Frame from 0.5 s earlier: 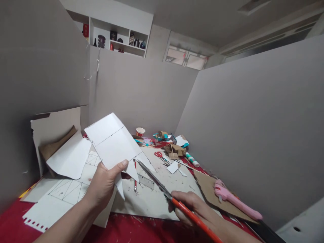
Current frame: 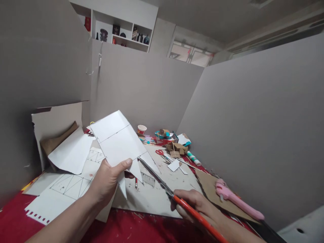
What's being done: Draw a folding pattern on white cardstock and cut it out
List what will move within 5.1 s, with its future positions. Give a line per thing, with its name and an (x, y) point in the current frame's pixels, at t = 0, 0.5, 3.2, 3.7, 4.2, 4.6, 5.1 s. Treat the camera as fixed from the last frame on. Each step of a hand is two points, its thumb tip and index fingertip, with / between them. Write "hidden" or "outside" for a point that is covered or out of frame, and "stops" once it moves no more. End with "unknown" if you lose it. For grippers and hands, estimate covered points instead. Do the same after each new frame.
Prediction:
white cardstock cutout with pointed tabs: (119, 143) (120, 143) (145, 153) (144, 154) (133, 147) (124, 145) (129, 151)
large scissors with orange and green handles: (171, 194) (171, 194) hidden hidden (191, 222) (189, 203) (180, 189)
left hand: (133, 158)/(131, 157) (134, 159)/(132, 157) (131, 185)/(131, 184) (132, 183)/(132, 184) (133, 175)/(126, 176) (130, 165)/(128, 162) (134, 171)/(131, 168)
right hand: (172, 208)/(187, 217) (175, 209)/(183, 221) unknown

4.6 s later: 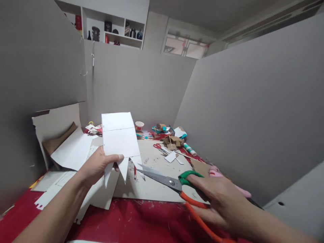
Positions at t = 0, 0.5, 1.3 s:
white cardstock cutout with pointed tabs: (120, 140) (125, 145) (131, 152)
large scissors with orange and green handles: (180, 186) (173, 175) (179, 180)
left hand: (126, 157)/(124, 155) (129, 163)/(128, 160) (131, 170)/(133, 160)
right hand: (186, 196)/(189, 193) (177, 182)/(187, 178) (185, 182)/(195, 182)

